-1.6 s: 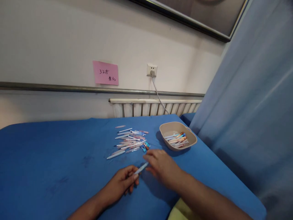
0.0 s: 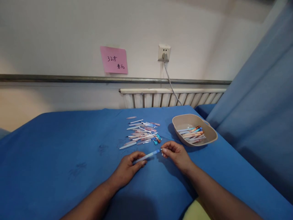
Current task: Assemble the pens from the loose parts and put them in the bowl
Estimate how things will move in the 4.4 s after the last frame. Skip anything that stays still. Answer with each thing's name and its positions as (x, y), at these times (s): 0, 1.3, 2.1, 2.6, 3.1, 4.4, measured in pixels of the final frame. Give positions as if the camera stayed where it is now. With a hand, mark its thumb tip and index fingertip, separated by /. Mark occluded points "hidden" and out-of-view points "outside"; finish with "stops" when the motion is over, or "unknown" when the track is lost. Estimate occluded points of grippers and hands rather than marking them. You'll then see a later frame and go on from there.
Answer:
light blue pen: (146, 157) (141, 150) (142, 152) (145, 152) (145, 155) (148, 159)
teal pen cap: hidden (156, 143) (158, 144) (158, 147) (159, 149) (159, 151)
left hand: (146, 161)/(147, 161) (143, 155)/(143, 153) (142, 156)/(144, 153) (142, 157)/(145, 155) (143, 159)/(146, 157) (146, 165)/(148, 164)
right hand: (162, 149)/(162, 150) (159, 148)/(158, 144) (163, 146)/(161, 144) (164, 148)/(159, 147) (164, 148)/(160, 147) (161, 147)/(163, 150)

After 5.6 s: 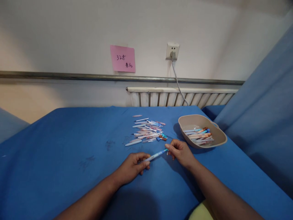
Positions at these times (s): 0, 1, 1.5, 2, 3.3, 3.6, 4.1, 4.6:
light blue pen: (154, 156) (154, 155) (149, 154) (150, 151) (151, 155) (153, 156) (154, 159) (154, 159)
teal pen cap: (165, 150) (164, 148) (157, 155) (161, 147) (161, 149) (162, 149) (162, 150) (163, 151)
left hand: (152, 164)/(153, 163) (151, 161)/(152, 164) (154, 159)/(153, 161) (154, 156)/(150, 163) (154, 159)/(152, 166) (154, 158)/(155, 165) (155, 161)/(157, 168) (155, 161)/(157, 168)
right hand: (165, 145)/(171, 152) (166, 144)/(169, 148) (158, 152)/(160, 155) (162, 146)/(164, 148) (164, 148)/(164, 148) (164, 147)/(162, 148) (163, 148)/(164, 153) (163, 148)/(165, 153)

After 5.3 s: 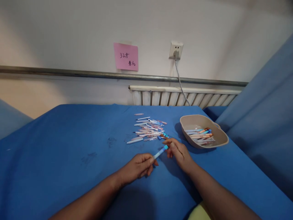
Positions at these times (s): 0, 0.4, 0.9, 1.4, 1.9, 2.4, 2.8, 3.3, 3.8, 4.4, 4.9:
light blue pen: (156, 156) (156, 156) (154, 155) (169, 148) (195, 134) hidden hidden hidden hidden hidden hidden
pale blue pen barrel: (135, 141) (135, 141) (135, 141) (135, 141) (135, 141) (135, 141) (134, 141) (140, 144) (140, 148) (140, 143) (140, 141)
white ink refill with blue tip: hidden hidden hidden hidden hidden hidden hidden (154, 135) (154, 135) (155, 136) (158, 141)
clear pink pen barrel: hidden hidden hidden hidden hidden hidden hidden (151, 143) (151, 143) (156, 151) (157, 153)
left hand: (156, 158)/(158, 167) (156, 159)/(158, 167) (154, 154)/(152, 167) (153, 151)/(157, 157) (151, 147)/(153, 152) (151, 148)/(152, 150) (137, 142)/(140, 137) (140, 148)/(143, 148) (142, 150)/(144, 146) (143, 146)/(144, 145) (142, 144)/(142, 145)
right hand: (169, 144)/(163, 147) (166, 144)/(168, 155) (160, 157)/(154, 151) (183, 143)/(176, 140) (204, 132)/(202, 131) (207, 125)/(202, 124) (156, 154)/(153, 155) (163, 149)/(160, 150) (158, 144)/(152, 140) (158, 143)/(157, 144) (160, 141)/(156, 137)

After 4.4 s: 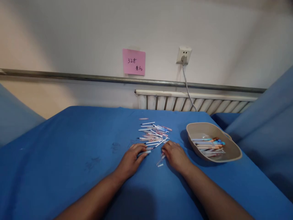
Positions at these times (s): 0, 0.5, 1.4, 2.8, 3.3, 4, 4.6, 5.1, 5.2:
pale blue pen barrel: (145, 153) (145, 150) (142, 152) (145, 150) (146, 149) (140, 154) (133, 148) (130, 153) (133, 156)
white ink refill with blue tip: (160, 144) (163, 149) (167, 150) (175, 136) (178, 134) (167, 140) (157, 147) (157, 149) (165, 145)
clear pink pen barrel: (160, 160) (162, 162) (151, 167) stops
left hand: (147, 154)/(149, 153) (147, 151)/(147, 152) (146, 153)/(147, 150) (145, 151)/(147, 149) (144, 151)/(147, 150) (146, 146)/(146, 150) (143, 145)/(140, 149) (141, 149)/(138, 152) (143, 157)/(141, 156)
right hand: (163, 151)/(162, 151) (165, 148)/(161, 144) (176, 151)/(171, 149) (175, 140)/(174, 143) (179, 139)/(175, 134) (168, 143)/(164, 144) (157, 149)/(155, 148) (157, 149)/(156, 148) (161, 146)/(162, 148)

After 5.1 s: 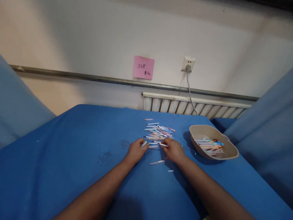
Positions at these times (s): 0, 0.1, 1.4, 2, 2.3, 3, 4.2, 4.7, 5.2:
pale blue pen barrel: (144, 144) (145, 148) (150, 149) (150, 149) (152, 151) (152, 148) (161, 160) hidden hidden
white ink refill with blue tip: (163, 145) (171, 141) (164, 152) (164, 152) (162, 155) (164, 152) (166, 160) (172, 166) (154, 140)
left hand: (150, 144)/(146, 147) (151, 151)/(148, 150) (159, 151)/(156, 152) (159, 151)/(156, 152) (160, 155)/(157, 155) (156, 149)/(157, 150) (164, 161)/(168, 160) (169, 169)/(174, 169) (155, 143)/(154, 143)
right hand: (163, 145)/(162, 145) (168, 142)/(167, 145) (166, 153)/(162, 154) (166, 153)/(163, 155) (166, 157)/(160, 154) (168, 155)/(161, 151) (168, 151)/(164, 152) (176, 146)/(164, 147) (163, 163)/(159, 159)

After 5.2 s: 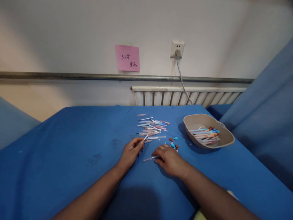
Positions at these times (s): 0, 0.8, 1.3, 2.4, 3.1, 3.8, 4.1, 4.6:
white ink refill with blue tip: (146, 137) (151, 143) (152, 144) (155, 151) hidden hidden hidden hidden
clear pink pen barrel: (151, 159) (162, 140) (163, 141) (159, 151) (160, 152) (158, 151) stops
left hand: (145, 141)/(146, 141) (147, 146)/(151, 145) (147, 148)/(151, 147) (151, 154)/(154, 152) (152, 156)/(156, 154) (152, 156)/(152, 154) (151, 156)/(152, 156) (149, 154)/(152, 155)
right hand: (156, 160)/(152, 157) (168, 139)/(164, 140) (170, 139)/(166, 139) (160, 151)/(159, 154) (159, 152)/(161, 154) (159, 153)/(159, 153) (159, 152)/(160, 153) (163, 149)/(163, 151)

